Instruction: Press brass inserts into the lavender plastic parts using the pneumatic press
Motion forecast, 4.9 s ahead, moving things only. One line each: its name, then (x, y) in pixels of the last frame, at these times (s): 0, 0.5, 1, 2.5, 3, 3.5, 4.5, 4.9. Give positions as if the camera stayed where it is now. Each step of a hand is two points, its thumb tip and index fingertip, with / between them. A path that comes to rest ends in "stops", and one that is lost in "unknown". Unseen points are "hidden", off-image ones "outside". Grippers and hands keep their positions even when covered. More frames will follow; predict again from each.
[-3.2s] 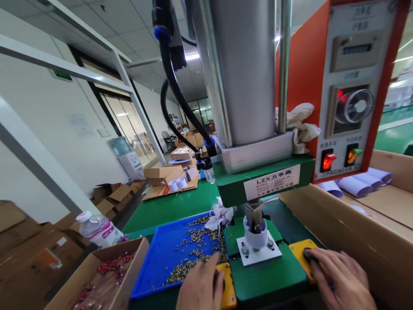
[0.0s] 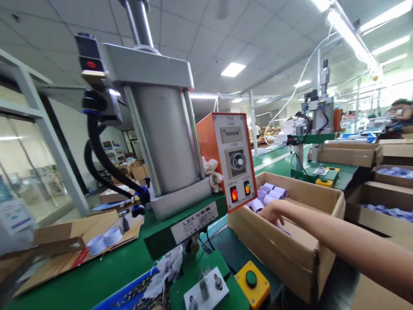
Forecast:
lavender plastic cup-shaped part: hidden (274, 207) (247, 228) (205, 283) (205, 283) (200, 284) (201, 281) (204, 281)
right hand: (253, 216)/(256, 215) (278, 213)/(274, 211) (245, 234)/(238, 220) (246, 278)/(245, 282) (257, 299)/(253, 284) (198, 296)/(199, 250) (197, 299)/(196, 252) (199, 299)/(199, 254)

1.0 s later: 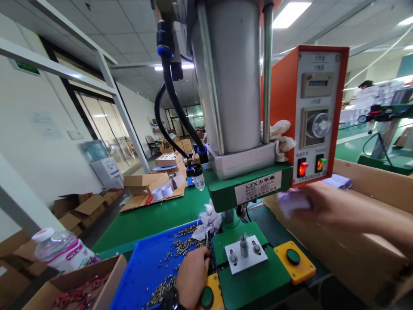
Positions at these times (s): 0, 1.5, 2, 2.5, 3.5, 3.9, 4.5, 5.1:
lavender plastic cup-shaped part: (294, 203) (242, 237) (242, 237) (237, 237) (236, 235) (239, 236) (244, 240) (247, 240)
right hand: (293, 208)/(285, 193) (283, 246)/(281, 249) (294, 266)/(290, 253) (238, 244)/(239, 211) (237, 246)/(236, 212) (238, 247)/(238, 214) (238, 247)/(239, 218) (260, 257)/(256, 236)

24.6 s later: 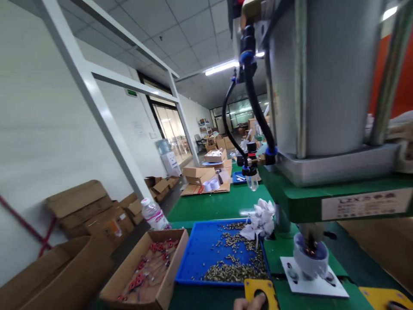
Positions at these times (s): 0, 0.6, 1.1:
lavender plastic cup-shaped part: (310, 257) (310, 257) (307, 247)

